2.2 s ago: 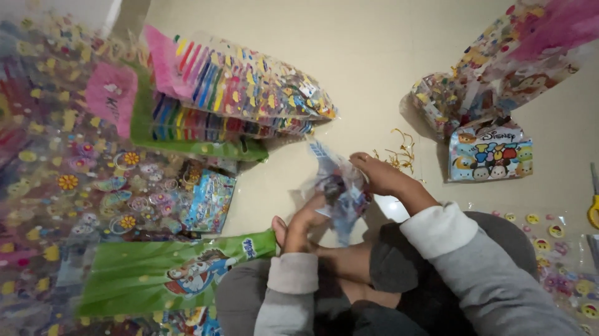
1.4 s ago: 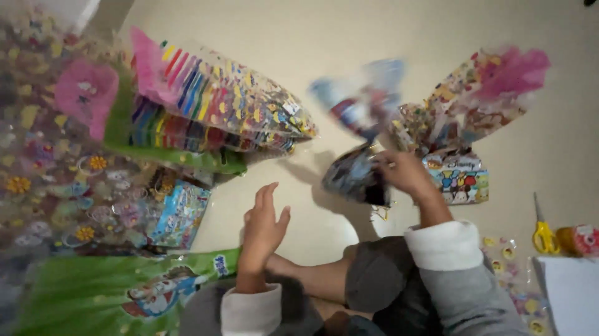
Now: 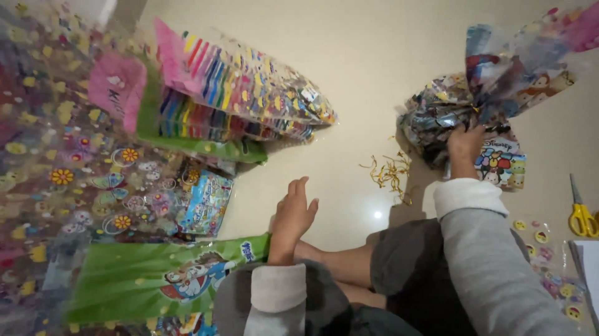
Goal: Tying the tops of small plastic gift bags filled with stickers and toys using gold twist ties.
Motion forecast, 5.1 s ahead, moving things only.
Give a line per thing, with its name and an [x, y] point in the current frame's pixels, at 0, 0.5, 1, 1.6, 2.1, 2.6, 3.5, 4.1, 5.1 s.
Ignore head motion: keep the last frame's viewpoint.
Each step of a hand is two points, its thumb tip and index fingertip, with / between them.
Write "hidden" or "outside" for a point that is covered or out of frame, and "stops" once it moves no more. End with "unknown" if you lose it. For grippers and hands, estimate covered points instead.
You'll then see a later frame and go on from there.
clear yellow-patterned gift bag: [275, 88] [275, 88] [275, 88] [275, 88] [275, 88] [275, 88] [316, 150] [323, 148] [334, 164]
left hand: [315, 199]/[305, 177] [317, 203]/[307, 180] [319, 209]/[311, 189] [291, 202]/[282, 184] [268, 167]/[264, 151] [287, 126]/[272, 106] [268, 154]/[241, 136] [295, 169]/[298, 162] [316, 180]/[292, 147]
right hand: [464, 125]/[476, 125] [443, 129]/[454, 122] [384, 154]/[395, 147] [385, 179]/[393, 157] [380, 189]/[382, 175] [379, 172]/[383, 157] [341, 157]/[345, 133] [339, 152]/[341, 146] [311, 171]/[312, 163]

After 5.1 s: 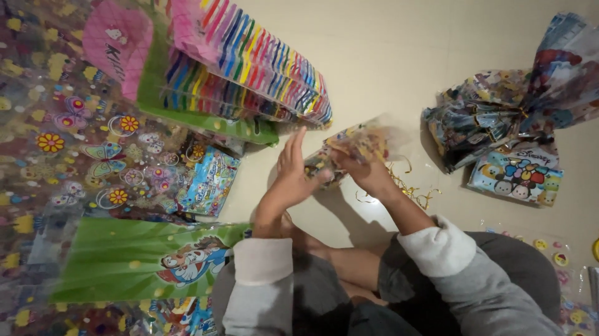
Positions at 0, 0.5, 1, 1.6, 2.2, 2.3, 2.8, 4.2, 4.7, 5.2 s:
clear yellow-patterned gift bag: [348, 151] [302, 151] [282, 149] [288, 149] [303, 155] [303, 154] [292, 176] [301, 170] [297, 161] [293, 162]
gold twist tie: hidden hidden hidden [383, 147] [358, 167] [347, 165] [317, 171] [317, 169] [311, 174] [309, 180]
left hand: [332, 168]/[309, 129] [318, 159]/[314, 157] [298, 158]/[279, 152] [297, 155]/[288, 158] [327, 159]/[305, 163] [329, 171]/[305, 167] [304, 180]/[299, 168] [302, 187]/[298, 167] [301, 174]/[296, 173] [299, 189]/[300, 182]
right hand: [327, 158]/[328, 149] [337, 169]/[328, 144] [394, 153]/[388, 147] [387, 153]/[387, 151] [370, 166]/[365, 158] [356, 170]/[353, 161] [320, 169]/[316, 163] [318, 173]/[314, 168] [311, 182]/[309, 175] [312, 178]/[314, 176]

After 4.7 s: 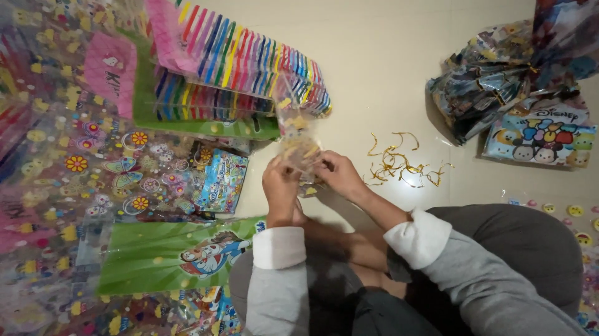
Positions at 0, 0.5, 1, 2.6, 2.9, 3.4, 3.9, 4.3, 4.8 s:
clear yellow-patterned gift bag: [301, 154] [298, 156] [294, 164] [291, 170] [293, 169] [287, 174] [287, 172] [287, 174] [297, 185]
left hand: [302, 167]/[297, 167] [302, 182]/[303, 175] [306, 183]/[299, 172] [306, 194]/[292, 180] [302, 206]/[298, 196] [310, 180]/[300, 181] [309, 177]/[297, 184] [310, 181]/[292, 184] [287, 193]/[303, 193]

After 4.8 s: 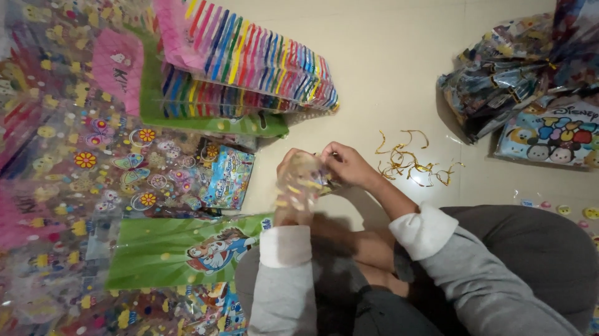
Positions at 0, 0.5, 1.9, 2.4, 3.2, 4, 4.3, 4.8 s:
clear yellow-patterned gift bag: [304, 179] [297, 167] [309, 157] [448, 68] [475, 51] [479, 45] stops
rainbow-striped gift bag: [261, 59] [261, 59] [261, 59] [261, 59] [261, 59] [261, 59] [261, 59] [277, 95]
gold twist tie: hidden hidden hidden hidden hidden [427, 118] [369, 130] [369, 140]
left hand: [294, 187]/[310, 187] [322, 176]/[305, 174] [304, 175]/[296, 167] [301, 167]/[285, 149] [301, 166]/[287, 148] [296, 123]/[284, 102] [283, 100]/[269, 80] [272, 116]/[245, 109]
right hand: [325, 161]/[323, 162] [321, 168]/[321, 163] [326, 183]/[327, 156] [428, 81]/[448, 69] [464, 68]/[513, 49] [429, 122]/[432, 124] [376, 140]/[373, 133] [377, 159]/[370, 158]

